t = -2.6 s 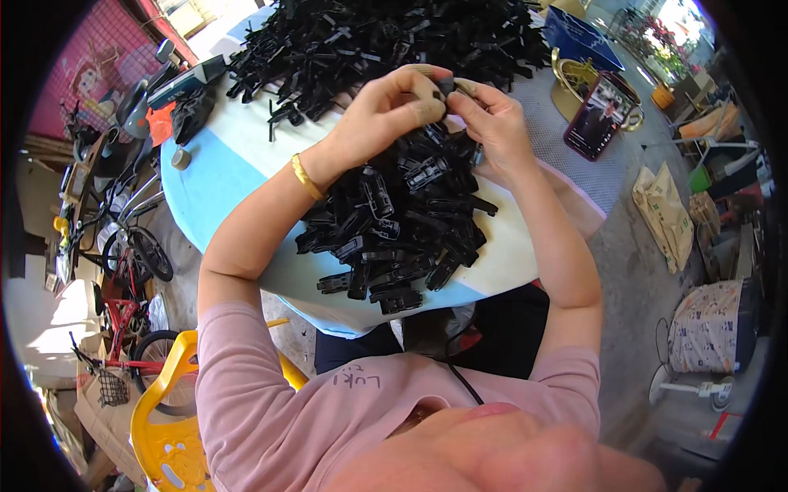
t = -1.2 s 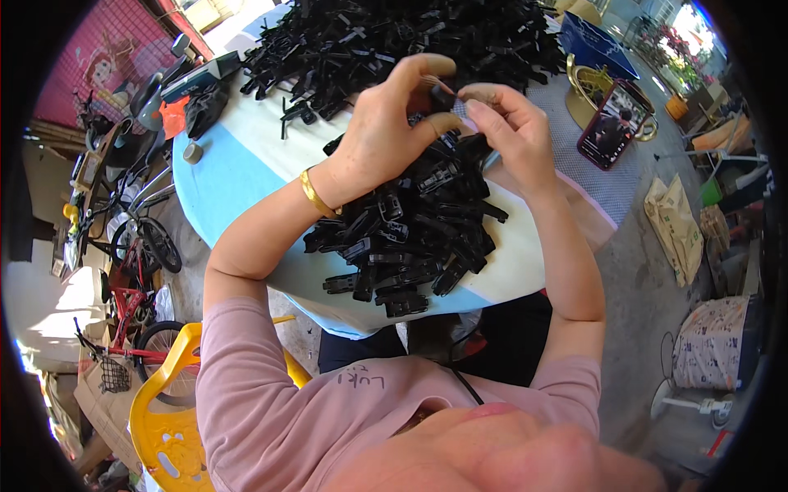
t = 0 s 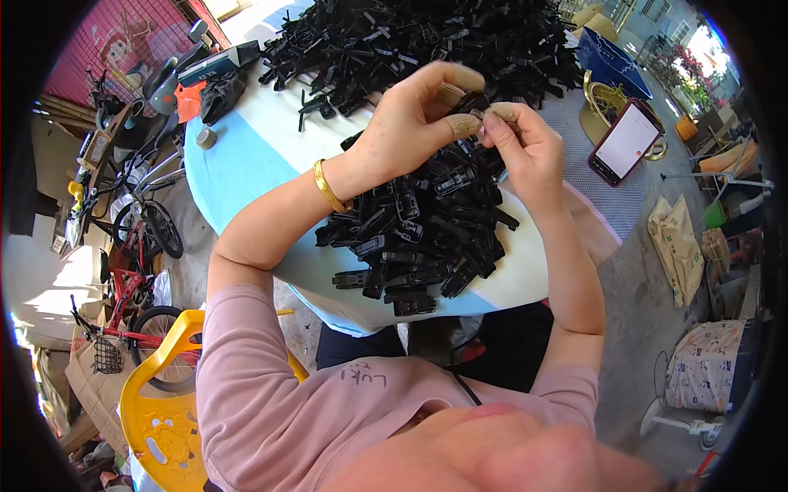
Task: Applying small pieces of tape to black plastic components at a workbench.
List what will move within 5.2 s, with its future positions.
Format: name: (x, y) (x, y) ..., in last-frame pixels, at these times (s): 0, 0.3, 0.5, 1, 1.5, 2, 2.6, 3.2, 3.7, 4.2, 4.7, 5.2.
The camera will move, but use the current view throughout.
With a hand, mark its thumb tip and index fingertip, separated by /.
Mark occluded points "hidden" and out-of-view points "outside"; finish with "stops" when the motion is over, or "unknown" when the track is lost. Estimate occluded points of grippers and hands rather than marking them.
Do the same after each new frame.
small metal hand tool with blue end: (490, 138) (498, 183) (502, 178) (526, 154) hidden hidden (501, 167) (500, 182) (531, 124) (505, 175) (501, 189) (520, 158)
black plastic component: (469, 105) (459, 116) (458, 120) hidden hidden hidden hidden hidden hidden hidden hidden hidden
black plastic component: hidden hidden hidden hidden (496, 110) (491, 131) (480, 103) (464, 115) (489, 127) (477, 103) (466, 118) hidden
left hand: (474, 123)/(473, 100) (472, 131)/(476, 106) (468, 131)/(477, 102) (477, 116)/(484, 103) (473, 105)/(468, 109) (474, 150)/(481, 123) (486, 124)/(477, 97) (484, 124)/(483, 100) (489, 113)/(502, 99) (481, 127)/(488, 93) (475, 130)/(480, 108) (451, 83)/(464, 59)
right hand: (489, 119)/(483, 119) (486, 124)/(477, 124) (489, 121)/(479, 120) (521, 94)/(518, 93) (488, 123)/(501, 94) (501, 133)/(487, 113) (494, 120)/(486, 112) (494, 123)/(481, 116) (501, 120)/(513, 105) (497, 113)/(483, 111) (487, 121)/(474, 123) (510, 98)/(505, 96)

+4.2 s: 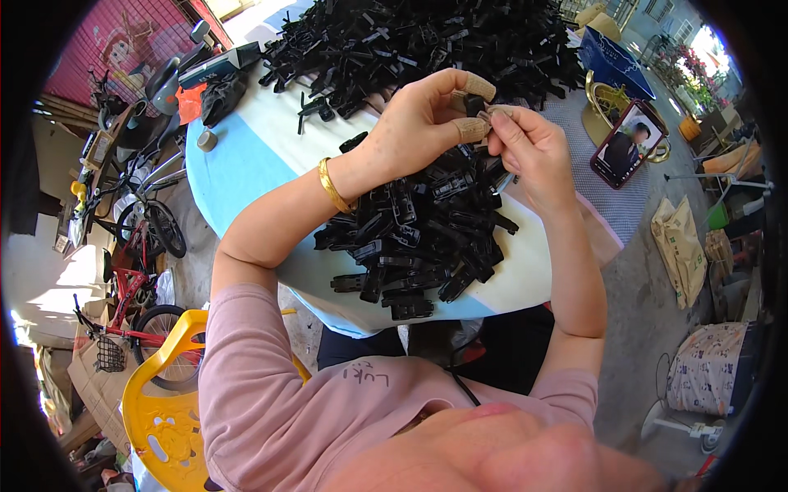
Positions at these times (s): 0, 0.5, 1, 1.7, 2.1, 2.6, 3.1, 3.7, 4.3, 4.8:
small metal hand tool with blue end: (502, 180) (499, 194) (519, 161) (517, 102) (491, 127) (507, 171) (509, 170) (503, 179) (532, 125) (508, 175)
black plastic component: (474, 106) (462, 122) hidden hidden hidden hidden hidden hidden hidden hidden
black plastic component: hidden hidden hidden hidden (460, 101) (483, 102) (484, 94) (475, 106) (487, 122) (479, 97)
left hand: (478, 131)/(485, 95) (471, 134)/(477, 112) (450, 85)/(463, 61) (456, 72)/(462, 63) (471, 86)/(470, 78) (480, 130)/(500, 77) (484, 113)/(484, 79) (485, 114)/(494, 94) (485, 114)/(498, 90) (489, 118)/(497, 85)
right hand: (494, 117)/(481, 114) (484, 125)/(472, 126) (509, 100)/(504, 98) (498, 110)/(508, 84) (480, 130)/(483, 118) (487, 119)/(488, 115) (502, 107)/(491, 107) (496, 112)/(488, 120) (502, 124)/(511, 110) (505, 108)/(492, 108)

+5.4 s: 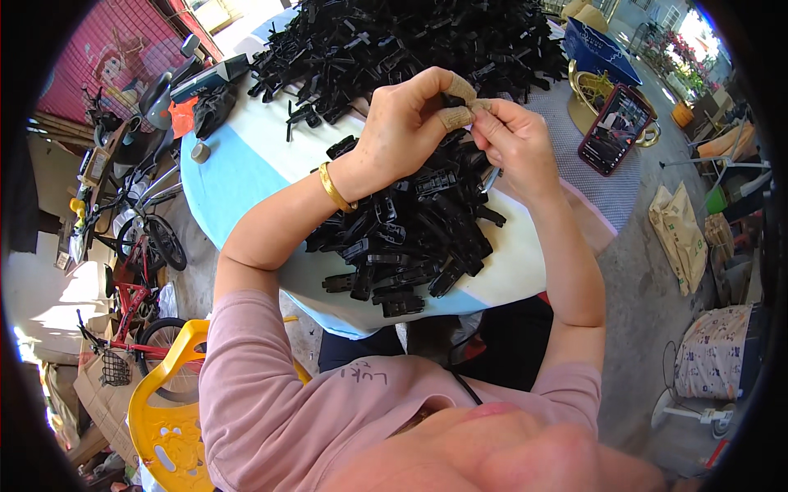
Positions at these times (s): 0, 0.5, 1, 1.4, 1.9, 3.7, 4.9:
small metal hand tool with blue end: (490, 178) (489, 130) (491, 168) (495, 152) (495, 161) (497, 160) (506, 143)
black plastic component: hidden hidden (453, 94) (457, 89) (461, 97) (474, 88) (460, 118)
left hand: (464, 118)/(465, 89) (455, 169)/(479, 119) (457, 119)/(480, 56) (461, 108)/(469, 71) (460, 118)/(473, 81) (466, 111)/(462, 97) (455, 121)/(470, 108)
right hand: (474, 112)/(461, 118) (483, 141)/(490, 130) (467, 110)/(467, 123) (492, 97)/(477, 95) (477, 109)/(468, 109) (494, 107)/(482, 102) (495, 94)/(491, 91)

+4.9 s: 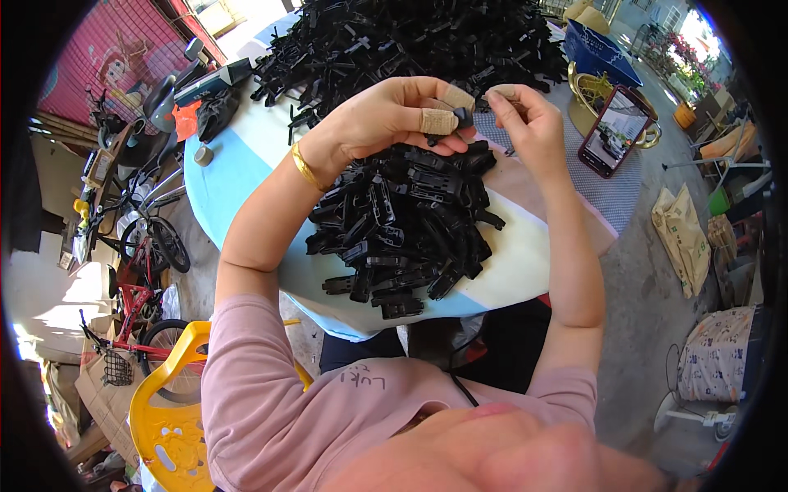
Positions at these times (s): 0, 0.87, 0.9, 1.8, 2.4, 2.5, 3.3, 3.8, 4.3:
small metal hand tool with blue end: (505, 145) (501, 109) (493, 104) (490, 170) (493, 165) (492, 167) (511, 119) (507, 147) (490, 172)
black plastic component: hidden (426, 108) (436, 102) (463, 108) (467, 95) (466, 96) (451, 81) (479, 105) (461, 98)
left hand: (453, 124)/(469, 110) (422, 110)/(421, 95) (423, 106)/(422, 93) (476, 134)/(471, 78) (466, 114)/(469, 84) (466, 115)/(470, 84) (441, 63)/(465, 55) (470, 123)/(488, 84) (470, 123)/(473, 90)
right hand: (494, 96)/(490, 94) (484, 102)/(484, 95) (480, 106)/(480, 95) (473, 109)/(474, 103) (485, 107)/(475, 103) (485, 108)/(474, 105) (482, 112)/(488, 98) (482, 114)/(495, 100) (484, 108)/(470, 109)

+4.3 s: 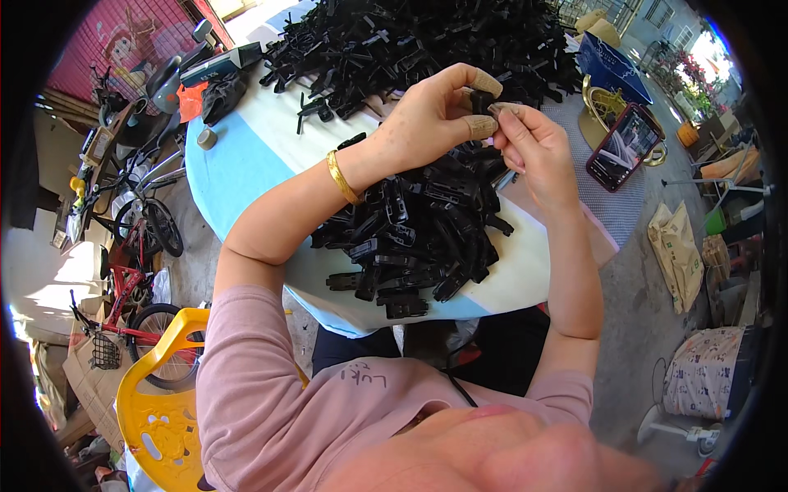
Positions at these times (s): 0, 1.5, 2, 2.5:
small metal hand tool with blue end: (504, 178) (521, 157) (499, 165) (501, 172)
black plastic component: hidden (485, 100) (474, 118) (473, 104)
left hand: (488, 128)/(494, 95) (473, 105)/(477, 100) (477, 130)/(494, 96) (481, 128)/(492, 94)
right hand: (503, 114)/(488, 114) (509, 99)/(507, 92) (487, 122)/(481, 101) (498, 116)/(487, 111)

